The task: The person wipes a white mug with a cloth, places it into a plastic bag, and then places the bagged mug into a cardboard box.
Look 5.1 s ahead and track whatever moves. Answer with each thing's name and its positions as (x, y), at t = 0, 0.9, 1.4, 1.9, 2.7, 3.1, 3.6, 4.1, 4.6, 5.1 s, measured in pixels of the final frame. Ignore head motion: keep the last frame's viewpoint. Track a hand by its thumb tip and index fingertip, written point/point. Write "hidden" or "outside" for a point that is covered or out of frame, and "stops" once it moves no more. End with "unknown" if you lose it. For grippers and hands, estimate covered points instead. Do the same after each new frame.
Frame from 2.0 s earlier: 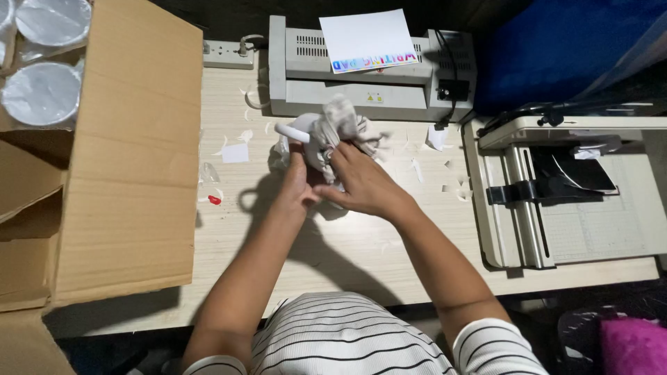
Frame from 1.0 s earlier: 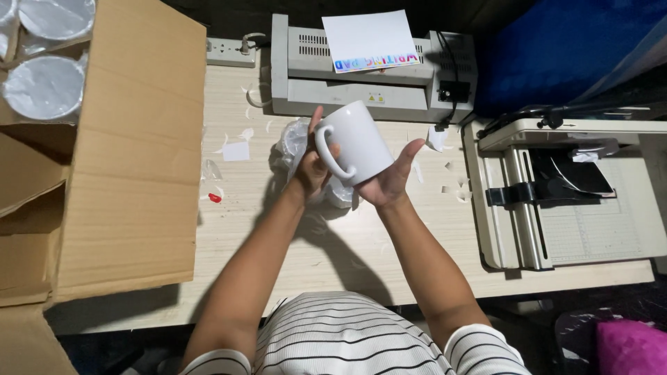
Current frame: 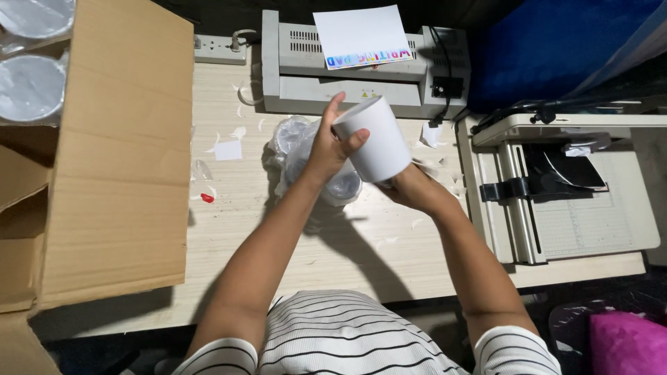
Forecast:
white ceramic mug: (372, 140) (337, 117) (353, 128) (333, 114) (337, 127) (336, 137) (342, 134) (335, 142) (336, 127) (317, 132)
striped cloth: (388, 183) (385, 130) (357, 176) (392, 166) (356, 166) (356, 180) (343, 186) (338, 184) (333, 182) (329, 180)
left hand: (364, 135)/(341, 94) (308, 107)/(332, 110) (344, 119)/(311, 94) (305, 104)/(307, 98) (318, 117)/(319, 109) (308, 133)/(312, 102) (319, 133)/(326, 115) (304, 130)/(294, 108) (289, 122)/(275, 105) (283, 125)/(285, 100)
right hand: (372, 192)/(371, 166) (391, 162)/(396, 127) (335, 190)/(334, 134) (415, 177)/(404, 149) (322, 188)/(323, 146) (377, 142)/(338, 128) (355, 159)/(335, 132) (316, 201)/(310, 145) (339, 153)/(331, 140) (349, 150)/(319, 133)

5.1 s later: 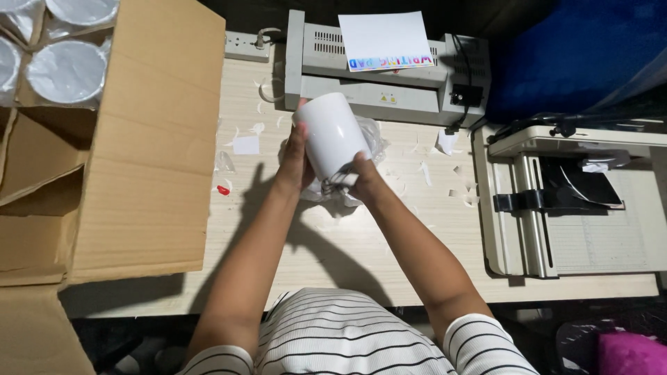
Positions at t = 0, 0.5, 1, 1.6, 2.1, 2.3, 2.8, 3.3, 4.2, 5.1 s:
white ceramic mug: (332, 135) (332, 132) (331, 136) (343, 130) (335, 133) (338, 134) (309, 112) (326, 128) (352, 160) (344, 140)
striped cloth: (340, 184) (339, 181) (326, 186) hidden hidden hidden (358, 165) (368, 129) (387, 179) (383, 121)
left hand: (300, 126)/(303, 102) (295, 126)/(318, 113) (308, 121)/(305, 103) (315, 118)/(301, 104) (341, 141)/(304, 119) (335, 141)/(320, 120) (296, 121)/(301, 110) (342, 155)/(316, 116) (330, 185)/(333, 123) (358, 173)/(318, 124)
right hand: (363, 155)/(333, 136) (374, 161)/(325, 136) (338, 188)/(317, 138) (308, 175)/(317, 119) (316, 179)/(318, 144) (320, 192)/(319, 138) (374, 164)/(356, 133) (356, 153)/(359, 131) (391, 133)/(367, 125) (374, 148)/(368, 149)

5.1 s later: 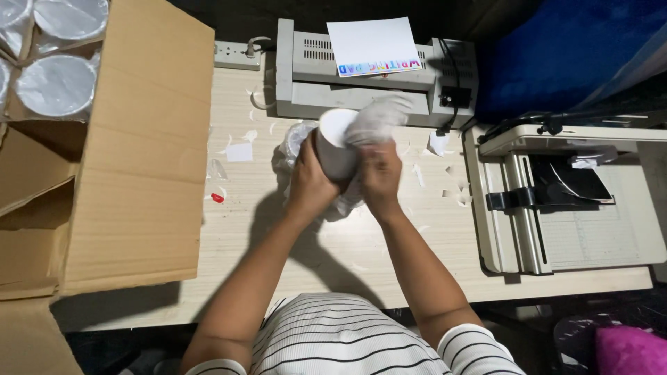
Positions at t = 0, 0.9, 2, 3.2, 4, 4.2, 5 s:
white ceramic mug: (338, 144) (346, 142) (343, 142) (334, 144) (355, 157) (363, 163) (361, 158)
striped cloth: (375, 123) (376, 156) (385, 145) (363, 131) (381, 157) (389, 162) (391, 197)
left hand: (353, 175)/(312, 128) (360, 180)/(312, 130) (352, 164)/(310, 138) (299, 129)/(337, 131) (324, 143)/(359, 152) (341, 146)/(367, 157) (323, 143)/(358, 149)
right hand: (367, 150)/(361, 151) (387, 139)/(364, 135) (406, 125)/(397, 122) (375, 140)/(362, 133) (384, 128)/(374, 143) (393, 131)/(381, 142) (391, 183)/(398, 179)

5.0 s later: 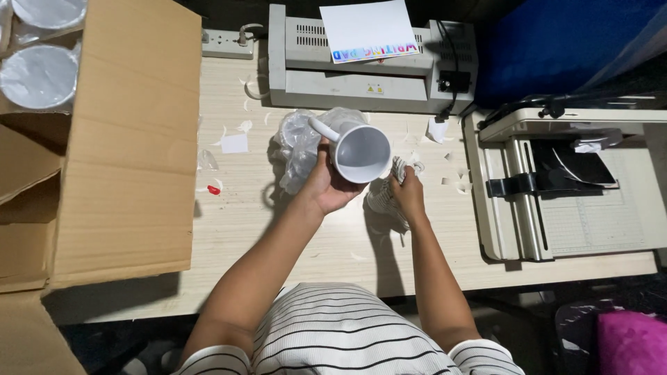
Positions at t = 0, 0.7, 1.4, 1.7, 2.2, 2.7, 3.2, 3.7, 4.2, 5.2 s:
white ceramic mug: (360, 152) (357, 152) (380, 159) (398, 164) (383, 181) (345, 170) (340, 153) (339, 149) stops
striped cloth: (390, 192) (381, 207) stops
clear plastic bag: (311, 154) (311, 154) (311, 154) (331, 141) (334, 146) (329, 142) (329, 172) (322, 160) (325, 154) (339, 132)
left hand: (320, 137)/(356, 142) (318, 137)/(354, 142) (364, 164)/(350, 152) (328, 154)/(327, 145) (309, 151)/(320, 133) (310, 180)/(322, 148) (314, 168)/(318, 136) (309, 148)/(313, 134) (332, 182)/(309, 149) (345, 172)/(328, 163)
right hand: (392, 176)/(399, 172) (388, 166)/(395, 145) (401, 155)/(399, 154) (427, 170)/(422, 155) (377, 163)/(385, 158) (362, 150)/(356, 145) (350, 138)/(356, 138) (347, 135)/(357, 143) (343, 135)/(356, 146) (369, 141)/(386, 128)

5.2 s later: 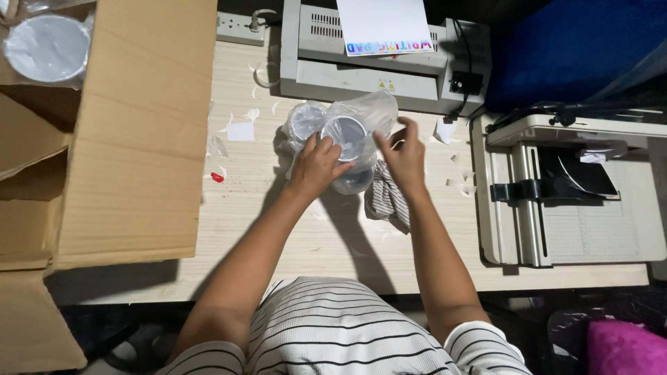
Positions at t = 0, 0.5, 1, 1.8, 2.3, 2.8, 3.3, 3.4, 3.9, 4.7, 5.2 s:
white ceramic mug: (345, 140) (342, 139) (343, 138) (344, 140) (346, 137) (346, 134) (324, 115) (290, 100) outside outside outside
clear plastic bag: (360, 123) (344, 128) (343, 127) (343, 138) (345, 136) (345, 133) (322, 113) (288, 100) outside outside outside
left hand: (351, 166)/(335, 155) (345, 170)/(338, 157) (349, 168)/(345, 146) (344, 170)/(342, 159) (339, 167)/(343, 156) (342, 161)/(344, 151) (330, 143)/(327, 133) (310, 134)/(299, 116) outside outside outside
right hand: (378, 135)/(396, 123) (347, 144)/(347, 137) (350, 138)/(346, 137) (353, 120)/(352, 123) (346, 147)/(344, 146) (344, 142)/(343, 140) (330, 142)/(329, 123) (302, 136)/(297, 112) outside outside outside

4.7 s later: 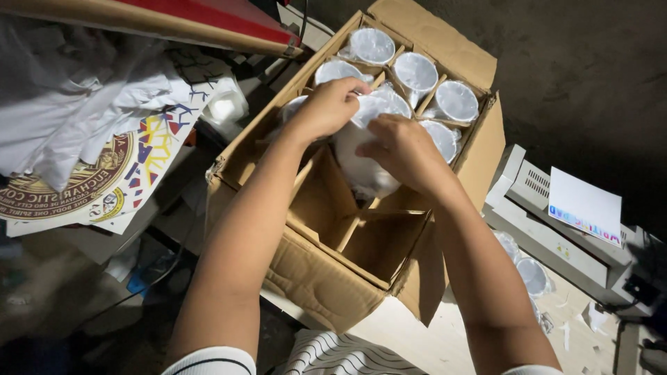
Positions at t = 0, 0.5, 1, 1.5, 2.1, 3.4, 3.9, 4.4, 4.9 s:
clear plastic bag: (370, 148) (356, 151) (361, 135) (358, 145) (364, 148) hidden hidden hidden hidden
white mug wrapped in plastic: (518, 324) (518, 324) (518, 324) (518, 324) (518, 324) (518, 324) (515, 340) (516, 342) (548, 359)
left hand: (355, 106)/(368, 90) (348, 111)/(341, 114) (350, 120)/(345, 116) (339, 121)/(344, 120) (357, 138)/(356, 135) (489, 295)/(500, 277) (480, 298)/(489, 291) (473, 303)/(488, 293) (472, 309)/(486, 290)
right hand: (362, 153)/(377, 141) (345, 147)/(351, 134) (343, 159)/(346, 150) (352, 174)/(340, 162) (342, 177)/(344, 159) (506, 322)/(529, 305) (516, 327)/(512, 313) (521, 337)/(529, 335) (560, 359)/(558, 363)

